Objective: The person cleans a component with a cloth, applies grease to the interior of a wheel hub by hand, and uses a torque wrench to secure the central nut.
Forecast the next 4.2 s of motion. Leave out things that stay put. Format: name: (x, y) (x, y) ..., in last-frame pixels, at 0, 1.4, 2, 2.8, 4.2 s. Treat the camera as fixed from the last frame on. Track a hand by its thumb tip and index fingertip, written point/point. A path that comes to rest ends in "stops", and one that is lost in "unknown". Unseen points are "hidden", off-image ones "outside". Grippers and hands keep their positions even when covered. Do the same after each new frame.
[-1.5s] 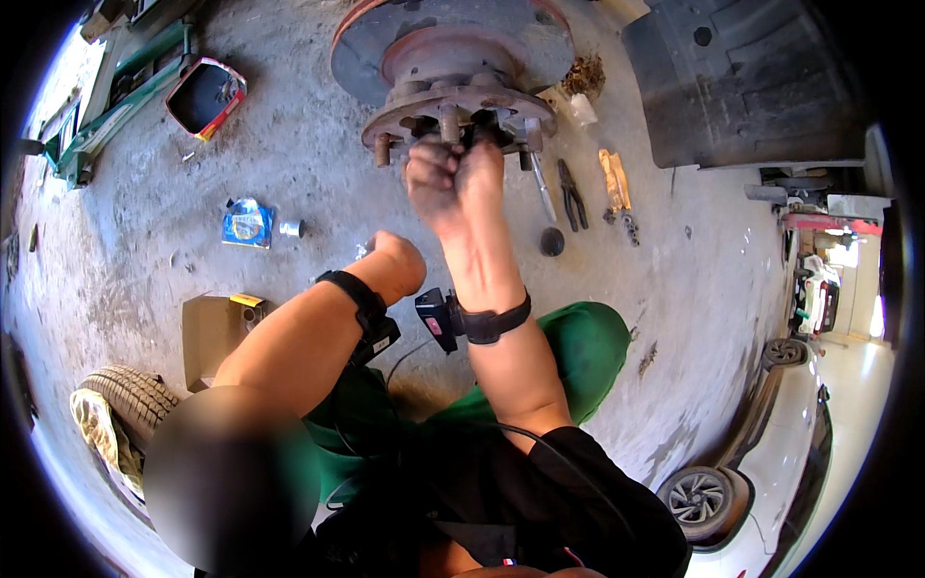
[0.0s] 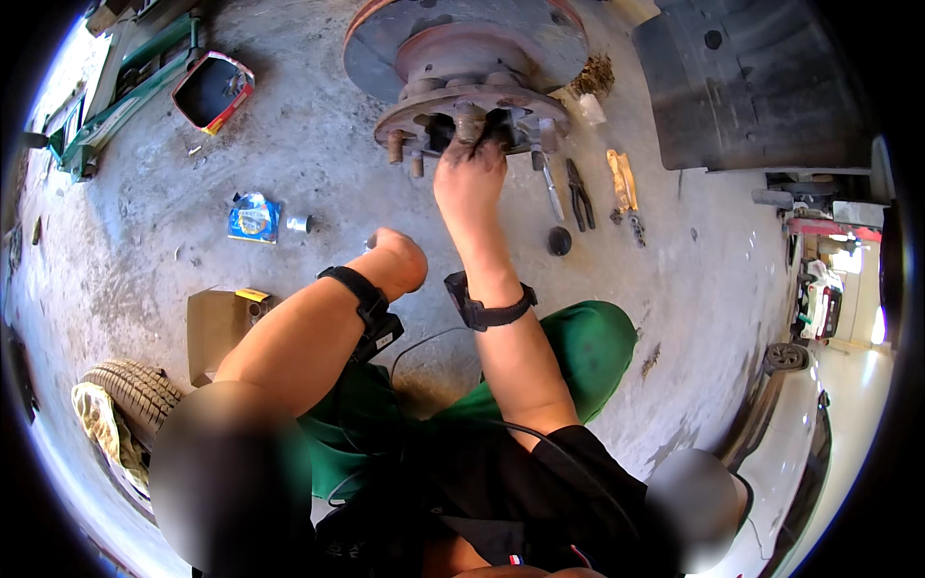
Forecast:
right hand: (455, 126)/(467, 128) (455, 124)/(464, 125) (475, 121)/(452, 129) (464, 124)/(476, 116) (462, 131)/(474, 119)

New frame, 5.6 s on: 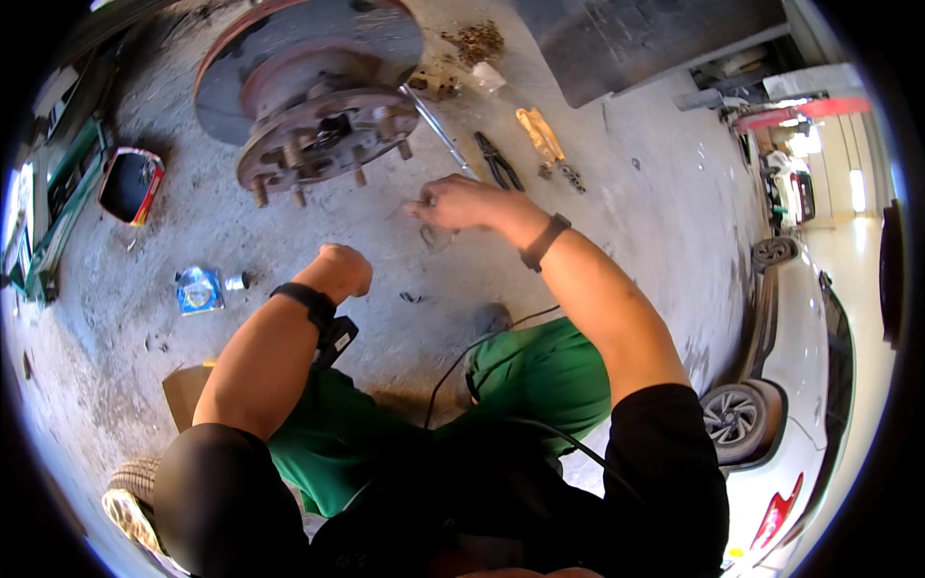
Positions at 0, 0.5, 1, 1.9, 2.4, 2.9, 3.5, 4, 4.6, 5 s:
small crumpled white cloth: (313, 277) (313, 277) (313, 277) (313, 277) (329, 282) (329, 259) (329, 232) (369, 165) (369, 153) (369, 153)
left hand: (348, 288)/(349, 283) (326, 303)/(322, 301) (321, 307)/(315, 305) (275, 331)/(271, 330) (304, 309)/(297, 305) (318, 307)/(314, 299) (291, 307)/(288, 305) (286, 303)/(282, 299) stops
right hand: (409, 198)/(433, 200) (493, 154)/(504, 163) (488, 144)/(499, 151) (432, 150)/(439, 147) (329, 294)/(310, 259) (337, 261)/(335, 256) (344, 230)/(344, 229) (370, 159)/(389, 159) (407, 98)/(413, 103) (453, 117)/(463, 118)

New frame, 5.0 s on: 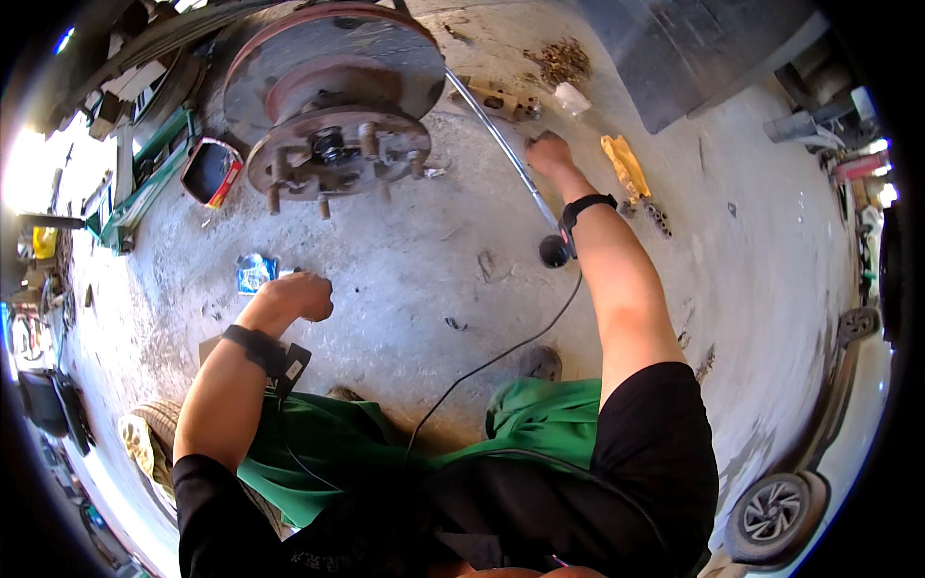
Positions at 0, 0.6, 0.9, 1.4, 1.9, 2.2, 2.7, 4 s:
rusty wheel hub with brake disc: (335, 108) (335, 108) (335, 108) (335, 108) (335, 108) (333, 110) (313, 113) (328, 113)
left hand: (317, 302)/(317, 301) (344, 301)/(341, 295) (365, 310)/(367, 297) (358, 307)/(358, 300) (349, 273)/(339, 277) (280, 176)/(304, 179) (270, 160)/(312, 158) (276, 158)/(321, 162)
right hand: (523, 141)/(536, 143) (524, 199)/(537, 178) (530, 198)/(543, 178) (524, 197)/(538, 178) (526, 116)/(538, 107) (434, 12)/outside (371, 81)/(367, 58) (386, 72)/(390, 59)

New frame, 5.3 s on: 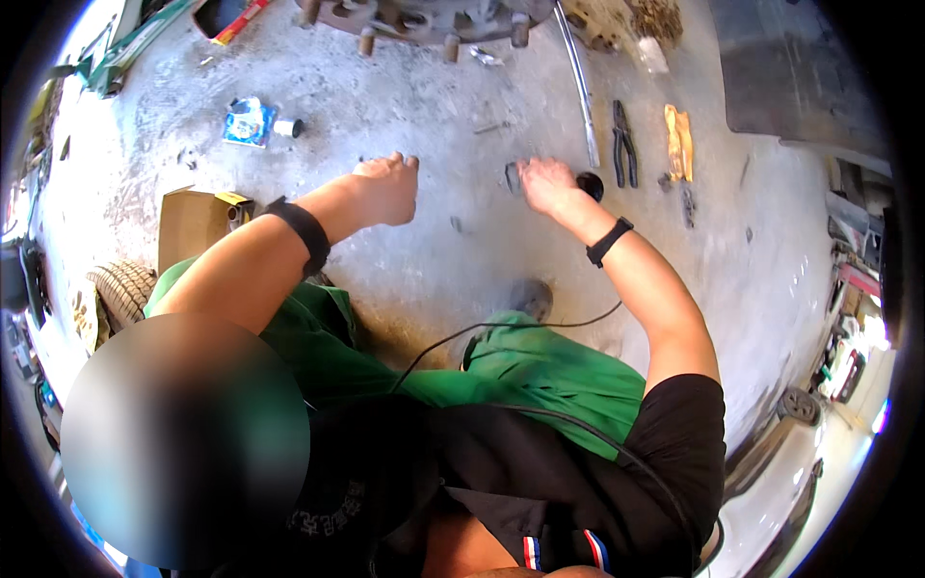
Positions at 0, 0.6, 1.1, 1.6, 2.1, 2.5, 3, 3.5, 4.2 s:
chrome torque wrench: (580, 79) (580, 79) (580, 79) (580, 79) (574, 54) (573, 42) (660, 79) (625, 191) (604, 172)
large silver socket: hidden (456, 94) outside outside outside outside outside stops
dark metal socket: hidden hidden hidden hidden hidden hidden outside (544, 137) (478, 139)
left hand: (411, 205)/(408, 168) (485, 96)/(487, 105) outside outside outside outside (495, 83)/(493, 101) (585, 192)/(593, 99) (469, 155)/(473, 120)
right hand: (523, 182)/(528, 170) (478, 127)/(495, 70) (610, 22)/(617, 13) (589, 70)/(601, 62) (569, 108)/(589, 101) (568, 81)/(583, 96) (625, 141)/(625, 160) (613, 244)/(620, 241) (587, 204)/(588, 201)

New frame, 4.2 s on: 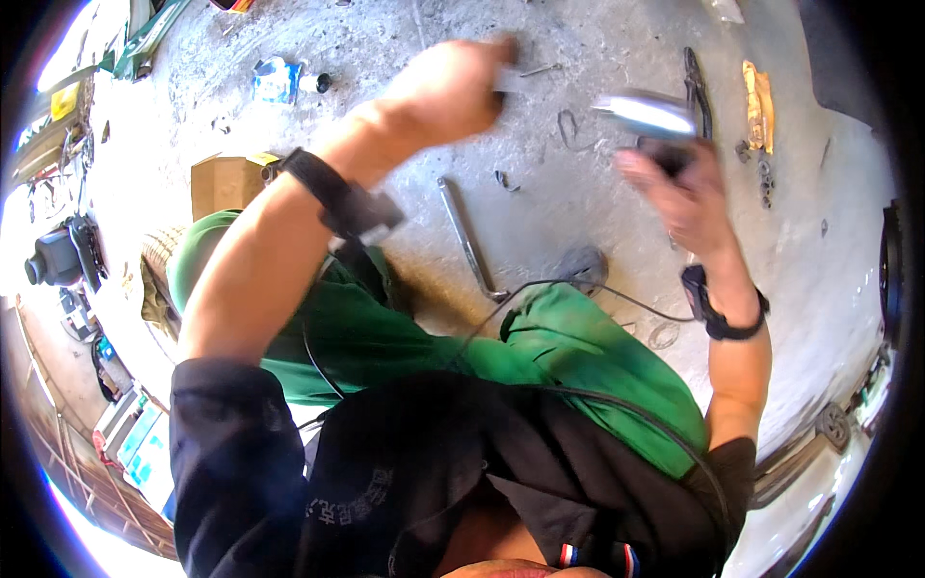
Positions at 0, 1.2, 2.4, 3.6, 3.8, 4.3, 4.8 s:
chrome torque wrench: (653, 123) (572, 103) hidden (568, 23) outside hidden outside
dark metal socket: (502, 79) (490, 139) stops
left hand: (492, 99)/(493, 58) outside/(502, 25) outside outside outside outside outside
right hand: (637, 162)/(639, 157) (666, 188)/(681, 189) unknown

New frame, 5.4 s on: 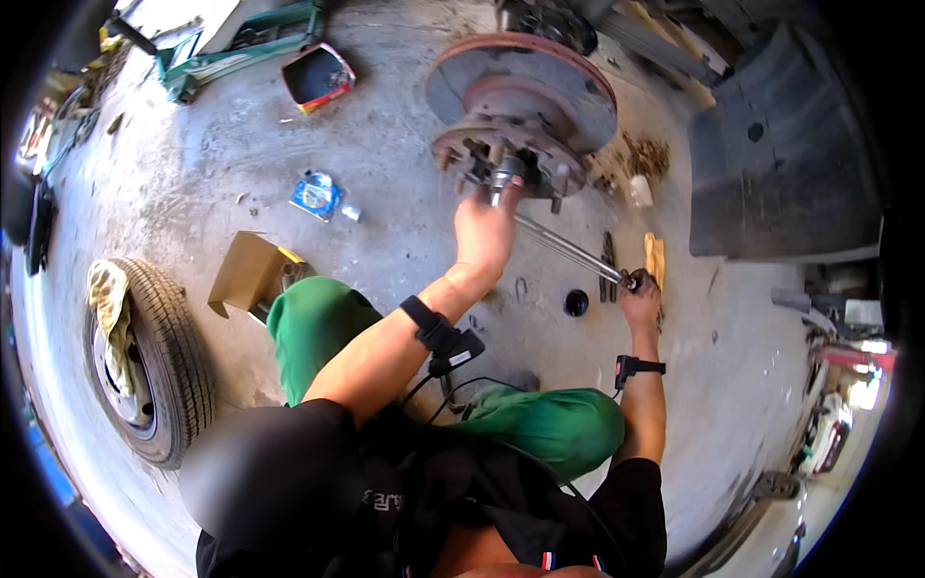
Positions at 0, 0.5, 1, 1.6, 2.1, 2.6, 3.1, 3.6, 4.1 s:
chrome torque wrench: (567, 249) (646, 260) (645, 140) (675, 169) (582, 246) (597, 265) (662, 230) (631, 250) (569, 243)
large silver socket: (504, 178) (515, 199) (524, 188) (521, 185) (498, 176) (503, 183) (514, 188) (515, 192) (508, 180)
left hand: (515, 179)/(511, 195) (500, 176)/(512, 193) (501, 178)/(532, 199) (505, 169)/(527, 184) (504, 169)/(496, 171) (504, 188)/(513, 207) (501, 177)/(522, 175) (499, 175)/(506, 180) (510, 171)/(506, 169)
right hand: (625, 278)/(634, 275) (786, 279)/(799, 283) unknown

